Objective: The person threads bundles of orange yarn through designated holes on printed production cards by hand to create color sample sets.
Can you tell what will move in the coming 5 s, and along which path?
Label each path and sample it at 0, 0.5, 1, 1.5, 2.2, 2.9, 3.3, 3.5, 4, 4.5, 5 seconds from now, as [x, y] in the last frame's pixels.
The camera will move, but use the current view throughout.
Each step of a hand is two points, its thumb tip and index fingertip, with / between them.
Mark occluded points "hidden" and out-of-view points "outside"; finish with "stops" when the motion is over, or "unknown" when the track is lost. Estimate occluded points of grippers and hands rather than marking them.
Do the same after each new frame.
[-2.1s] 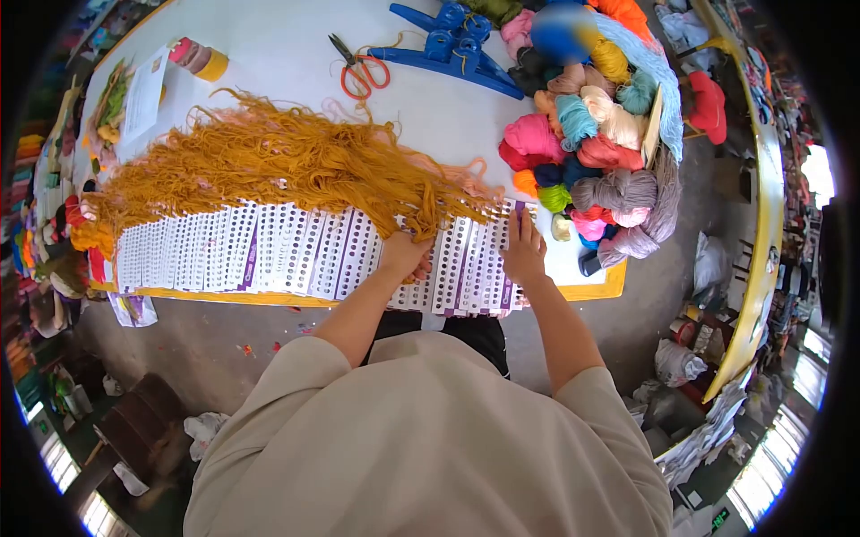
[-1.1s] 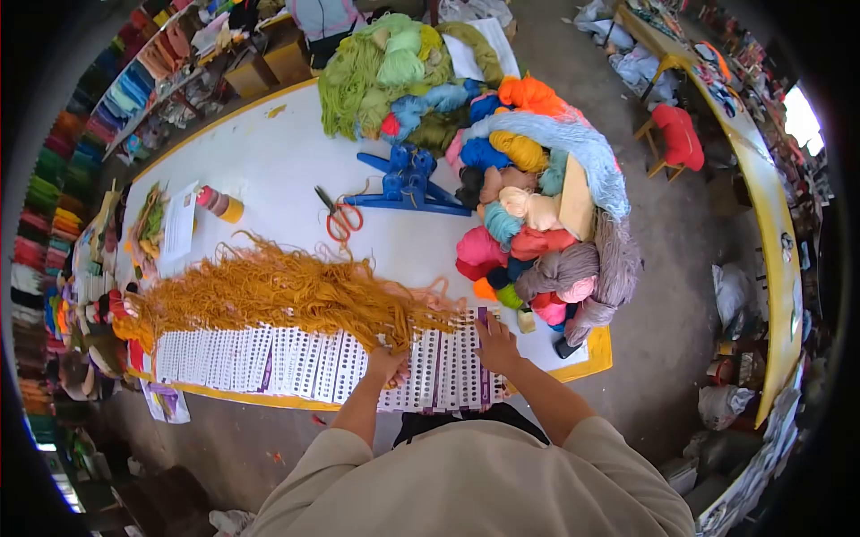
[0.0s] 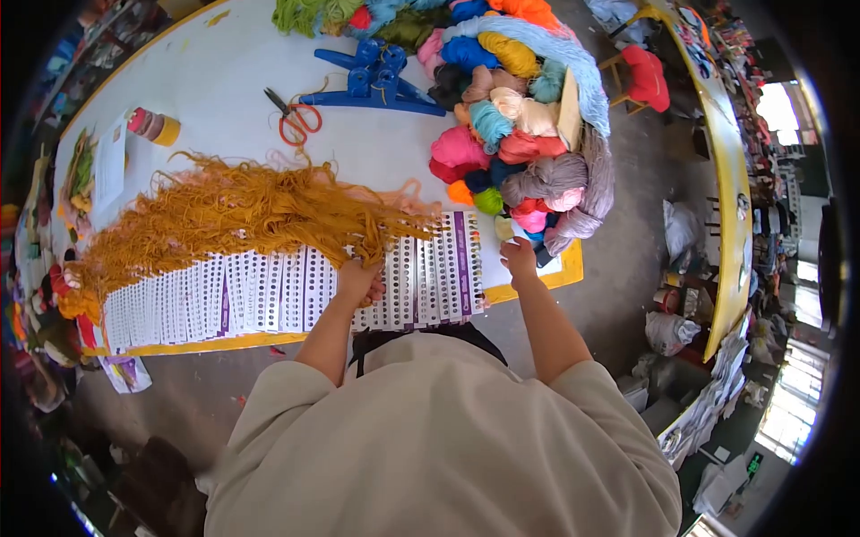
mustard yarn bundle: [365, 247] [365, 247] [367, 246] [363, 245] [366, 247] [366, 246] [360, 247] [356, 247] [361, 247] [319, 252] [324, 297]
cucumber piece: [505, 228] [506, 226] [536, 267] outside [612, 433] [669, 337] [521, 257] [512, 247] stops
left hand: [381, 262]/[377, 278] [383, 261]/[379, 279] [383, 261]/[378, 279] [382, 263]/[378, 280] [383, 262]/[379, 280] [384, 260]/[379, 279] [381, 261]/[378, 278] [383, 262]/[379, 279] [381, 263]/[378, 281] [338, 267]/[349, 269] [332, 298]/[359, 278]
right hand: [500, 243]/[510, 238] [501, 236]/[507, 229] [536, 299]/[536, 252] outside/[490, 529] [619, 493]/[620, 478] [671, 361]/[657, 326] [525, 265]/[521, 257] [516, 255]/[516, 247] [497, 314]/[504, 304] [443, 379]/[444, 362] [398, 328]/[398, 315]

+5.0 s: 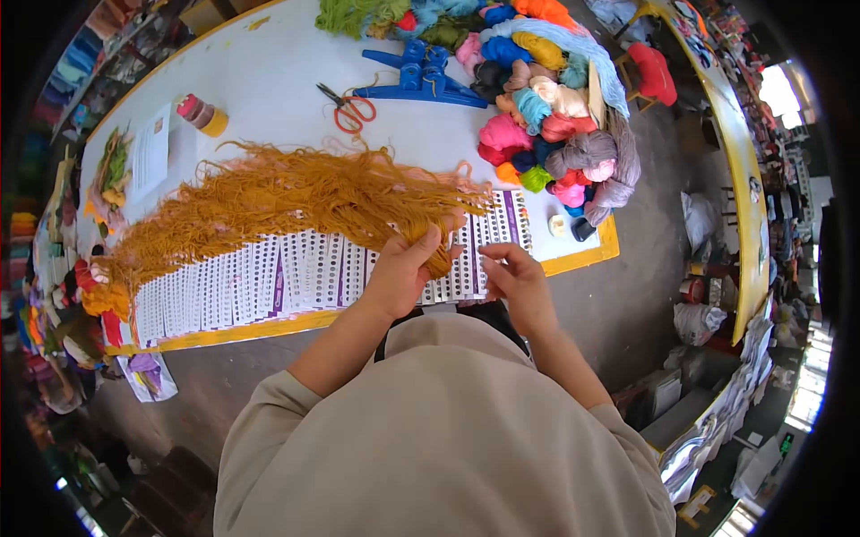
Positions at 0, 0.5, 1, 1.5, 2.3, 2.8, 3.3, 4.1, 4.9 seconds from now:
mustard yarn bundle: [419, 231] [460, 222] [373, 240] [450, 216] [498, 191] [471, 199] [441, 220] [466, 223] [482, 209]
left hand: [431, 227]/[451, 214] [489, 226]/[498, 222] [317, 217]/[323, 220] [498, 207]/[495, 213] [528, 205]/[525, 209] [486, 199]/[503, 206] [468, 230]/[486, 222] [495, 233]/[504, 226] [514, 215]/[517, 217]
right hand: [484, 266]/[481, 257] [504, 238]/[502, 239] [651, 251]/[649, 252] [510, 207]/[511, 206] [527, 200]/[525, 199] [528, 208]/[530, 200] [482, 246]/[482, 243] [509, 241]/[505, 240] [517, 228]/[519, 224]

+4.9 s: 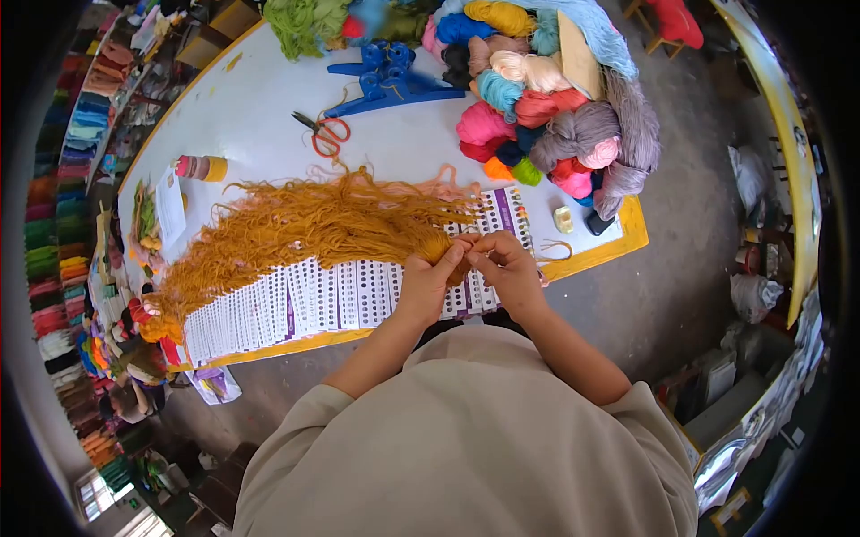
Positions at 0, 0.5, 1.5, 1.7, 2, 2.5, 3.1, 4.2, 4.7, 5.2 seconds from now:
mustard yarn bundle: [425, 243] [433, 241] [434, 241] [435, 242] [412, 254] [345, 234] [426, 245] [426, 231] [220, 201] [113, 372]
left hand: [459, 246]/[469, 245] [464, 236]/[474, 231] [466, 237]/[475, 230] [469, 242]/[477, 231] [414, 234]/[425, 232] [360, 223]/[373, 221] [489, 214]/[491, 220] [464, 203]/[463, 203] [139, 164]/[137, 162] [69, 467]/[56, 444]
right hand: [473, 256]/[475, 252] [478, 243]/[479, 242] [488, 233]/[489, 234] [492, 229]/[495, 232] [525, 250]/[521, 251] [641, 261]/[636, 261] [499, 210]/[502, 208] [493, 223]/[501, 218] [493, 220]/[502, 216] [452, 244]/[444, 230]

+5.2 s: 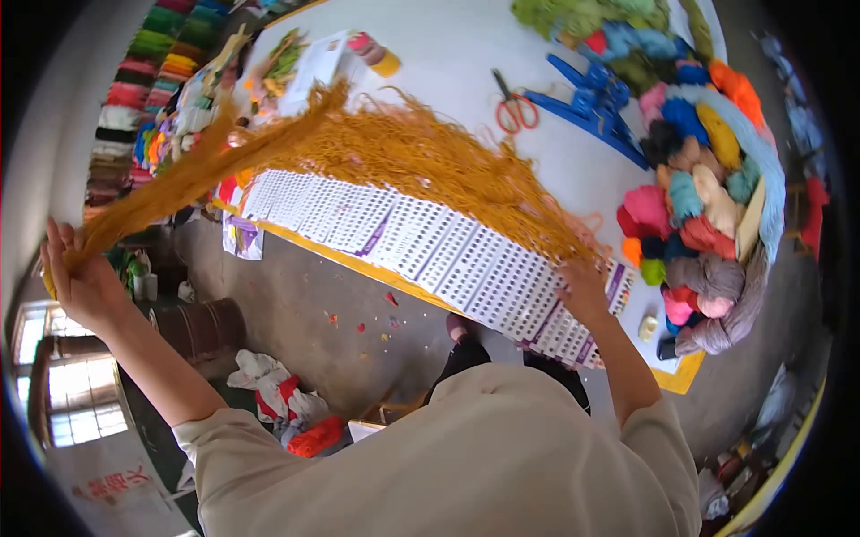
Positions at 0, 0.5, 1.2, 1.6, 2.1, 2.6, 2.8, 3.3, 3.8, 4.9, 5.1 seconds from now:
mustard yarn bundle: [175, 185] [293, 367] [237, 357] [227, 299] [227, 185] [249, 62] [266, 71] stops
orange yarn skein: [236, 166] [236, 166] [236, 166] [236, 166] [236, 166] [236, 166] [236, 166] [236, 166] [234, 168] [161, 163] [154, 152]
twisted orange yarn skein: hidden [215, 160] [215, 160] [215, 160] [215, 160] [215, 160] [215, 160] [215, 160] [209, 154] [148, 173] [140, 175]
left hand: [54, 253]/[55, 221] [215, 369]/[237, 381] [162, 337]/[167, 314] [197, 304]/[201, 291] [150, 172]/[154, 170] [196, 107]/[195, 100] [223, 147]/[225, 145] [223, 169]/[225, 171] [209, 158]/[211, 158] [155, 174]/[156, 169] [148, 176]/[151, 162]
right hand: [565, 285]/[567, 270] [285, 373]/[266, 341] [221, 322]/[226, 320] [192, 270]/[192, 266] [220, 192]/[219, 176] [292, 247]/[300, 242] [290, 233]/[297, 228] [280, 230]/[288, 225] [283, 235]/[290, 231] [297, 251]/[304, 248] [215, 193]/[222, 181]

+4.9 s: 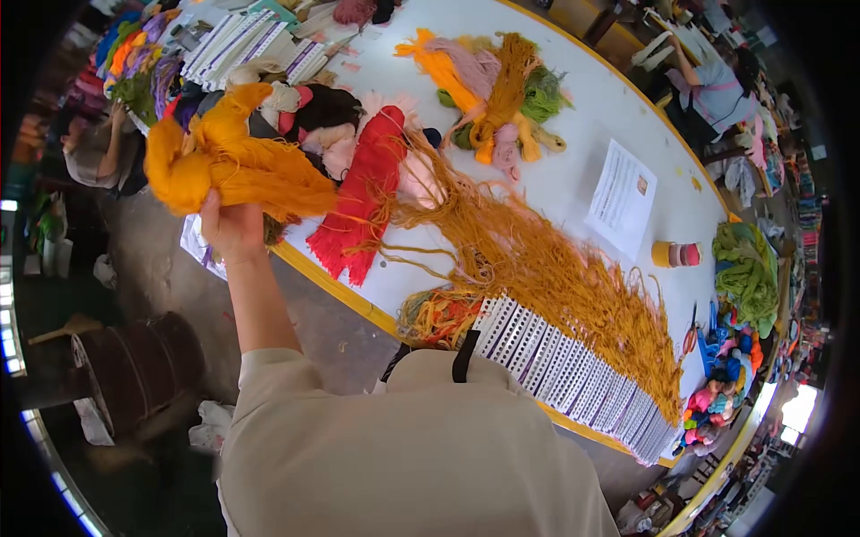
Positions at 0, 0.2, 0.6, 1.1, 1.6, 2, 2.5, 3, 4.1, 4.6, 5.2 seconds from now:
orange yarn skein: [269, 172] [309, 144] [617, 336] [617, 439] [640, 376] [590, 339] [553, 351] [480, 395] [539, 440] [564, 408] [431, 397]
twisted orange yarn skein: [177, 168] [185, 211] [605, 401] [661, 445] [625, 427] [637, 416] stops
left hand: [216, 193]/[205, 160] [255, 251]/[252, 164] [591, 438]/[634, 389] [498, 362]/[492, 332] [538, 381]/[538, 365] [622, 385]/[620, 359] [565, 400]/[572, 377] [486, 406]/[493, 392] [565, 454]/[573, 429] [595, 457]/[609, 437] [352, 528]/[365, 519]
right hand: [526, 416]/[528, 411] [539, 389]/[553, 368] [584, 407]/[630, 377] [678, 454]/[673, 442] [657, 400]/[666, 389] [624, 410]/[645, 383] [592, 422]/[607, 408] [517, 440]/[530, 416] [582, 464]/[596, 461] [597, 446]/[620, 423] [559, 405]/[565, 384]

